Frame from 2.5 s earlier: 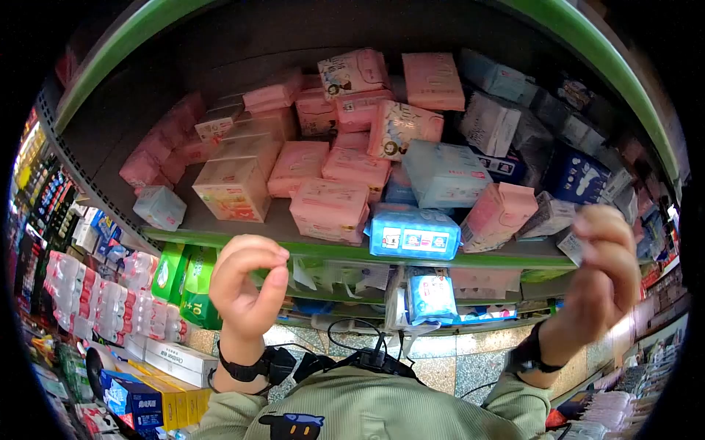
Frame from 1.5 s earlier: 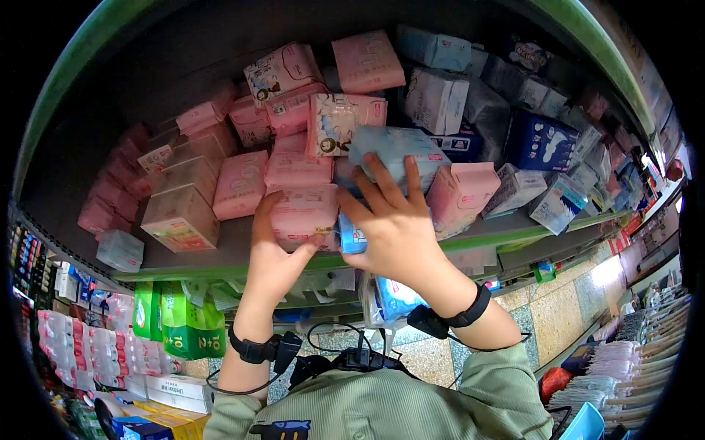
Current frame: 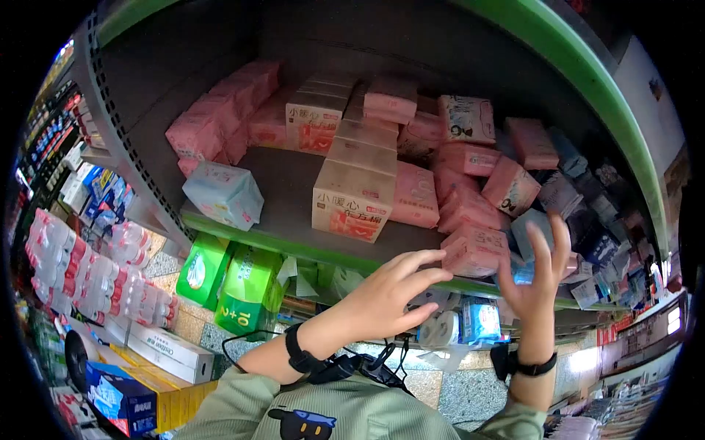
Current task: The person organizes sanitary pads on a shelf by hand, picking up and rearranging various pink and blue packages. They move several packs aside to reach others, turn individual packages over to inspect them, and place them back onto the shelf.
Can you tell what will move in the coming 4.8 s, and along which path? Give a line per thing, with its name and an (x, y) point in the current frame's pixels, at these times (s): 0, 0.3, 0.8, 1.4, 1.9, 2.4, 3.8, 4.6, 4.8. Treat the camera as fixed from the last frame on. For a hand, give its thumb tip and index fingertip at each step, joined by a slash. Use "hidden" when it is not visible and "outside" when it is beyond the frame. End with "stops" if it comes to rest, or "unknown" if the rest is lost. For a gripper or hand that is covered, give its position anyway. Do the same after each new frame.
pale pink and white illustrated pad pack: (467, 119) (464, 115) (470, 104) (312, 263) (301, 250) hidden (300, 256) (302, 263) (296, 259)
pink pad pack with flap design: (390, 101) (390, 101) (390, 101) (390, 101) (376, 96) (360, 90) (293, 162) stops
left hand: (433, 308)/(449, 276) (368, 313)/(377, 286) (304, 287)/(305, 265) (298, 265)/(278, 194) (260, 250)/(244, 199) unknown
right hand: (509, 258)/(532, 222) (454, 129)/(490, 87) (447, 122)/(498, 91) (324, 313)/(260, 232) (349, 107)/(363, 94) (353, 69)/(359, 72) outside/(375, 432) (319, 394)/(342, 380) (378, 200)/(362, 191)

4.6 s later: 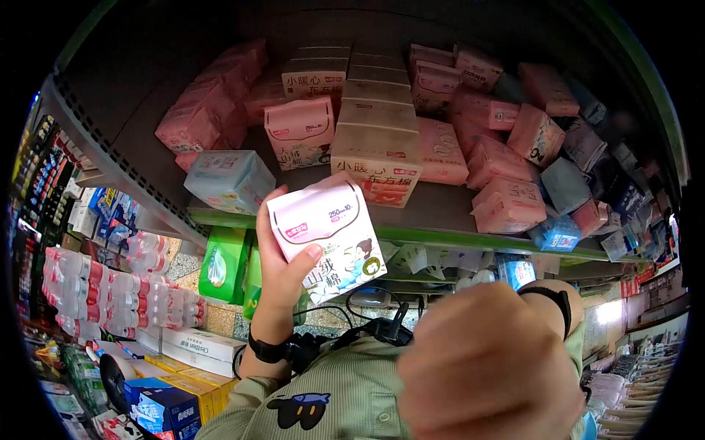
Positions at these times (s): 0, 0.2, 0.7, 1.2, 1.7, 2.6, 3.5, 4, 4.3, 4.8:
pale pink and white illustrated pad pack: (327, 241) (318, 237) (307, 238) (303, 235) (303, 239) (319, 248) (324, 255) (337, 255) (324, 259) (308, 258)
pink pad pack: (436, 87) (436, 87) (432, 76) (446, 8) (430, 84) (428, 77) (429, 83) (440, 114) (429, 103) (429, 90)
left hand: (317, 246)/(281, 191) (308, 242)/(273, 190) (296, 243)/(263, 199) (288, 243)/(260, 200) (289, 246)/(259, 204) (310, 254)/(280, 212) (314, 264)/(280, 212) (325, 266)/(294, 202) (313, 269)/(283, 210) (298, 266)/(267, 214)
right hand: (382, 417)/(407, 395) (417, 159)/(396, 150) (453, 101)/(454, 86) (463, 15)/outside (433, 86)/(428, 61) (428, 81)/(422, 58) (445, 68)/(442, 39) (426, 166)/(418, 120) (427, 140)/(423, 121) (419, 99)/(410, 79)

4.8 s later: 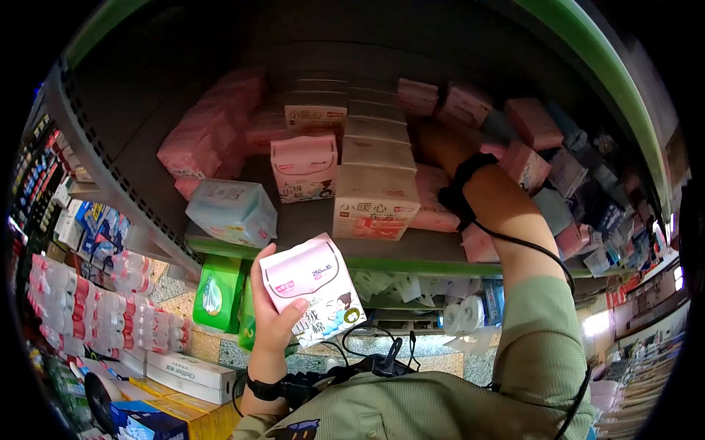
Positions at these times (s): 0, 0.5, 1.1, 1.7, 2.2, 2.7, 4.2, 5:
pale pink and white illustrated pad pack: (313, 290) (306, 285) (314, 286) (309, 296) (308, 294) (306, 299) (344, 301) (353, 303)
pink pad pack: (434, 200) (434, 200) (434, 200) (434, 200) (425, 215) (427, 132) stops
left hand: (305, 299)/(271, 246) (299, 293)/(265, 243) (306, 293)/(274, 242) (301, 305)/(268, 251) (299, 302)/(268, 249) (297, 308)/(265, 253) (338, 309)/(309, 250) (348, 310)/(322, 253)
right hand: (413, 136)/(406, 116) (436, 107)/(427, 91) (428, 160)/(412, 135) (429, 155)/(423, 122) (430, 221)/(407, 167) (445, 123)/(434, 102) (436, 125)/(432, 111) (429, 121)/(423, 106)

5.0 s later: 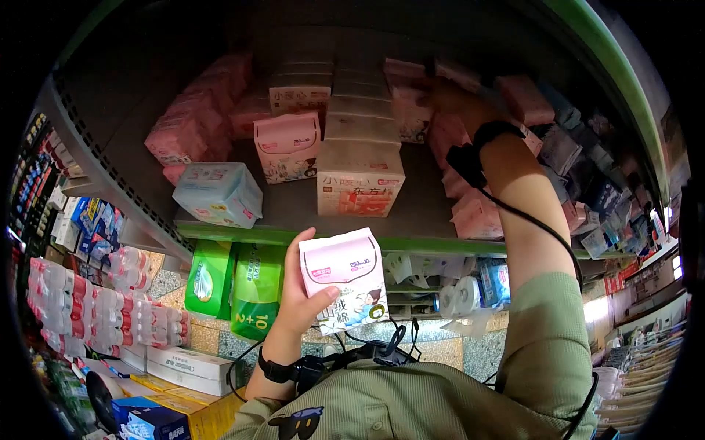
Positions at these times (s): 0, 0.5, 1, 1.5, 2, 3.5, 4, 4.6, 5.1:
pale pink and white illustrated pad pack: (344, 280) (339, 285) (335, 286) (341, 291) (352, 293) (375, 277) (403, 270) (420, 282) (391, 286)
pink pad pack with barcode: hidden hidden (568, 219) (568, 219) (568, 219) (568, 219) (568, 219) (570, 219) (616, 223)
left hand: (338, 288)/(311, 231) (329, 294)/(300, 237) (327, 295)/(297, 239) (337, 301)/(309, 244) (349, 303)/(324, 243) (382, 284)/(356, 225) (418, 280)/(379, 217) (440, 292)/(398, 233) (406, 296)/(366, 239)
right hand: (420, 100)/(413, 85) (417, 104)/(409, 84) (423, 102)/(412, 86) (407, 95)/(402, 87) (407, 95)/(403, 85) (545, 283)/(554, 270) (551, 268)/(558, 256) (568, 225)/(589, 203) (613, 223)/(642, 221)

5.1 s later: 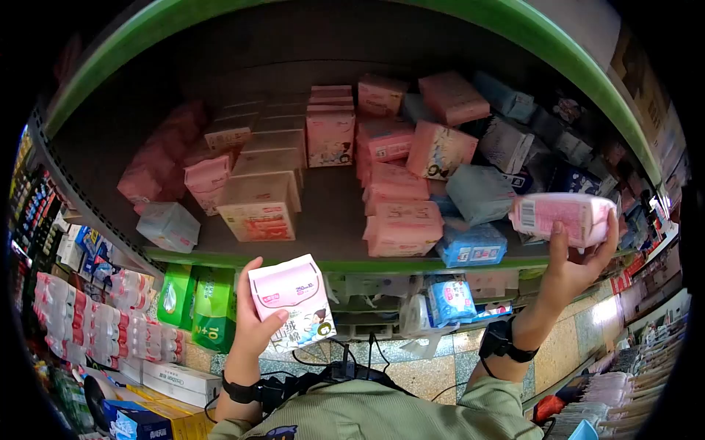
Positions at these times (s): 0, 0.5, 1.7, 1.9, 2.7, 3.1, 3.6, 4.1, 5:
pale pink and white illustrated pad pack: (292, 302) (212, 314) (132, 247) (146, 158) (176, 147) (200, 159) stops
pink pad pack with barcode: (563, 218) (315, 134) (335, 156) stops
light blue pad pack: (480, 192) (480, 192) (480, 192) (480, 192) (480, 192) (477, 190) (516, 213) (511, 231) (511, 232)
left hand: (287, 311)/(259, 259) (190, 321)/(179, 273) (114, 257)/(100, 213) (133, 156)/(121, 134) (162, 152)/(156, 121) (161, 171)/(162, 140) (261, 213)/(267, 169) (439, 159)/(432, 119) (457, 121)/(468, 90)
right hand: (557, 219)/(608, 208) (304, 126)/(346, 88) (331, 140)/(347, 114) (321, 170)/(344, 137) (460, 241)/(474, 220) (475, 216)/(500, 173) (538, 229)/(545, 206) (516, 263)/(529, 236) (504, 248)/(521, 238)

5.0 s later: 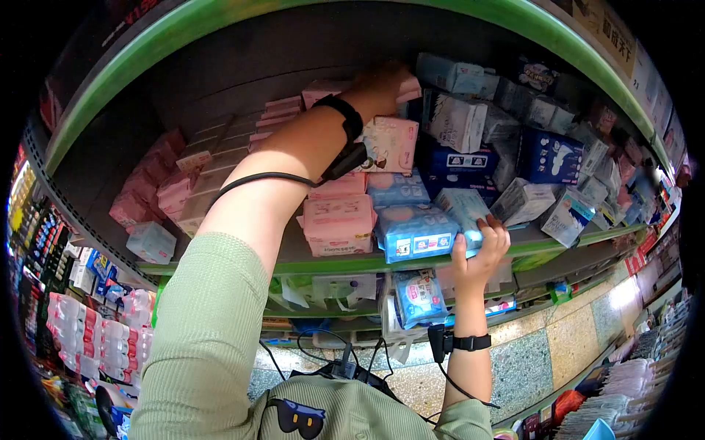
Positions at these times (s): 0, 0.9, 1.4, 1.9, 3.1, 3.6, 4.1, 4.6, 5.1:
large pink illustrated pad pack: (401, 85) (253, 115) (271, 188) stops
left hand: (398, 109)/(405, 74) (236, 116)/(239, 77) (256, 185)/(270, 157) (254, 181)/(263, 144) (218, 208)/(216, 158) (209, 224)/(199, 194) stops

